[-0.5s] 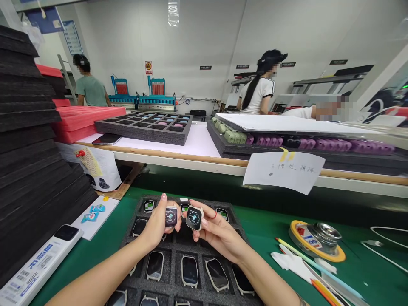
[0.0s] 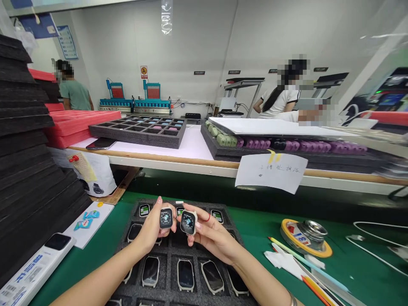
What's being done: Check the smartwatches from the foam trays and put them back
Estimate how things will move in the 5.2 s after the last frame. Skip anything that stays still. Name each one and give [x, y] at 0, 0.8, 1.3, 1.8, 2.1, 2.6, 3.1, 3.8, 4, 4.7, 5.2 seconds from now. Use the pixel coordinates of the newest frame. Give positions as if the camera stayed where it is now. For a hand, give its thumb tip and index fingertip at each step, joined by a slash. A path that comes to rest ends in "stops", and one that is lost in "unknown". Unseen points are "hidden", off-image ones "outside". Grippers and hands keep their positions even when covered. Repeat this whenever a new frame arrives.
silver square smartwatch: [166, 218] [164, 219] [165, 219] [164, 217] [169, 213] [177, 216] [177, 217] [181, 229] [181, 237] stops
silver square smartwatch: [188, 223] [188, 222] [187, 221] [187, 220] [189, 217] [191, 216] [191, 216] [202, 232] [202, 240] stops
silver square smartwatch: [134, 232] [134, 232] [134, 232] [134, 232] [134, 232] [134, 232] [134, 232] [134, 232] [134, 232] [138, 234] [167, 209]
silver square smartwatch: hidden hidden hidden hidden [158, 238] [158, 238] hidden hidden hidden [154, 238] [193, 213]
left hand: [163, 196]/[172, 218] [167, 198]/[173, 218] [165, 198]/[173, 219] [164, 196]/[171, 218] [168, 197]/[176, 207] [179, 212]/[183, 206] [183, 215]/[184, 206] [186, 243]/[190, 218] [182, 244]/[187, 227] [141, 240]/[137, 231] [180, 212]/[179, 214]
right hand: [194, 223]/[183, 204] [195, 225]/[182, 205] [194, 223]/[183, 205] [193, 221]/[184, 203] [193, 212]/[184, 202] [192, 214]/[187, 204] [191, 215]/[187, 206] [200, 241]/[193, 220] [203, 243]/[192, 225] [154, 241]/[153, 231] [194, 205]/[187, 200]

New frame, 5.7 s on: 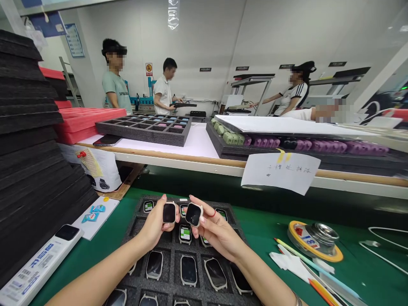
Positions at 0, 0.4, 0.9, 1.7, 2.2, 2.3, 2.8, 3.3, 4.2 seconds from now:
silver square smartwatch: [169, 212] [170, 217] [170, 217] [171, 217] [170, 217] [170, 216] [168, 216] [178, 212] [181, 212]
left hand: [169, 193]/[177, 215] [167, 193]/[178, 217] [168, 193]/[178, 218] [171, 196]/[178, 219] [170, 195]/[178, 219] [169, 195]/[177, 219] [169, 195]/[177, 219] [176, 198]/[185, 205] [184, 213]/[187, 202]
right hand: [198, 218]/[189, 198] [198, 218]/[186, 201] [199, 220]/[189, 201] [198, 220]/[188, 202] [197, 222]/[187, 202] [197, 222]/[187, 202] [197, 221]/[186, 203] [197, 209]/[191, 201] [201, 209]/[195, 193]

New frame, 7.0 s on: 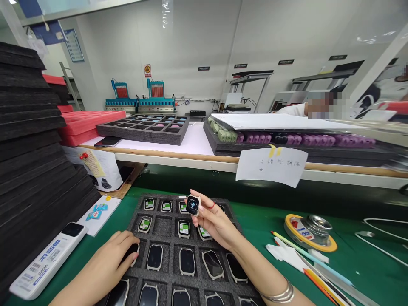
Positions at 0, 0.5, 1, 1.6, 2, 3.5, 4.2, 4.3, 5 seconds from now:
silver square smartwatch: [193, 205] [193, 209] [193, 210] [186, 210] [158, 228] hidden hidden hidden hidden
silver square smartwatch: [131, 252] [127, 256] [126, 226] [121, 204] [100, 208] [142, 216] stops
silver square smartwatch: [154, 257] [154, 257] [154, 257] [154, 257] [154, 257] [175, 219] stops
left hand: [137, 250]/[142, 247] [136, 257]/[134, 255] [144, 220]/[137, 229] [136, 177]/[146, 202] [126, 178]/[137, 203] [150, 192]/[163, 216] [151, 193]/[162, 218] stops
right hand: [199, 205]/[191, 190] [195, 204]/[188, 196] [192, 206]/[187, 199] [187, 204]/[181, 199] [156, 237]/[150, 222] [181, 219]/[172, 201] stops

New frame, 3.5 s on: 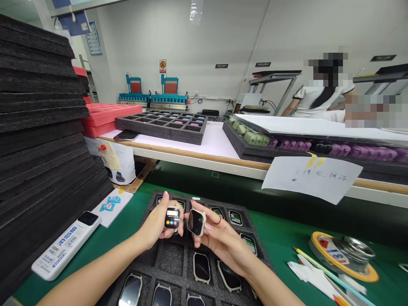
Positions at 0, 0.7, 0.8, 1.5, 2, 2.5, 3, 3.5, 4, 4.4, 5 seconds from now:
silver square smartwatch: [172, 218] [172, 218] [172, 218] [170, 219] [172, 220] [172, 220] [172, 220] [175, 217] [178, 219] stops
silver square smartwatch: [196, 222] [198, 224] [198, 224] [198, 223] [199, 225] [201, 221] [199, 220] [203, 217] [208, 218] [207, 218] [204, 219]
left hand: [170, 191]/[181, 217] [170, 191]/[181, 219] [170, 191]/[181, 220] [171, 192]/[180, 220] [174, 196]/[181, 221] [174, 196]/[180, 221] [173, 196]/[180, 222] [174, 192]/[182, 214] [178, 193]/[185, 216] [184, 204]/[188, 212] [179, 202]/[189, 210]
right hand: [205, 223]/[193, 202] [205, 225]/[193, 204] [205, 225]/[193, 205] [206, 226]/[193, 205] [206, 226]/[194, 206] [209, 223]/[196, 204] [216, 215]/[195, 203] [210, 215]/[197, 199] [207, 214]/[198, 204] [208, 214]/[198, 204] [203, 219]/[197, 203]

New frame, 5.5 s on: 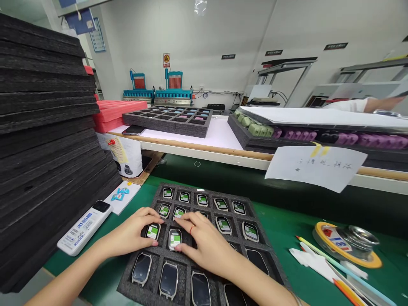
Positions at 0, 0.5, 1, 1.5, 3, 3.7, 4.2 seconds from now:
silver square smartwatch: [205, 248] [205, 248] [199, 219] [187, 201] [188, 206] stops
silver square smartwatch: [231, 255] [231, 255] [229, 244] [215, 203] [216, 211] stops
left hand: [156, 241]/[166, 223] [210, 254]/[204, 241] [216, 224]/[205, 221] [183, 175]/[196, 203] [185, 179]/[197, 208] stops
right hand: [179, 246]/[173, 220] [233, 247]/[238, 250] [224, 243]/[218, 234] [223, 202]/[209, 185] [225, 215]/[210, 193] stops

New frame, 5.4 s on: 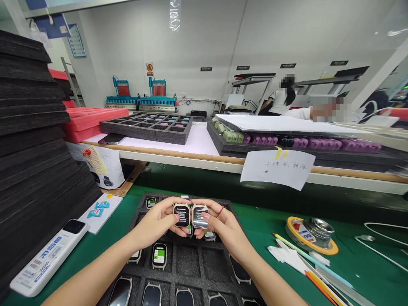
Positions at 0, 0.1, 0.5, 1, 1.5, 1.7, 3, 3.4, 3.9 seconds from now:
silver square smartwatch: [182, 215] [182, 215] [182, 216] [187, 244] [186, 261] stops
silver square smartwatch: [200, 217] [200, 217] [201, 218] [215, 251] [215, 265] stops
silver square smartwatch: [240, 269] [240, 269] [240, 269] [240, 269] [240, 269] [241, 265] [194, 220] [195, 224] [195, 224]
silver square smartwatch: [252, 303] [252, 303] [252, 303] [252, 303] [252, 303] outside [167, 218] stops
left hand: [182, 216]/[191, 204] [183, 215]/[191, 204] [188, 214]/[191, 204] [191, 262]/[195, 230] outside/[237, 298] outside/[250, 297] [163, 189]/[180, 221] [163, 190]/[177, 223] [164, 190]/[176, 222]
right hand: [200, 212]/[192, 202] [199, 213]/[191, 202] [200, 213]/[192, 202] [210, 263]/[201, 235] [242, 253]/[248, 265] [242, 259]/[245, 266] [204, 221]/[189, 201] [205, 226]/[189, 203] [204, 228]/[190, 204]

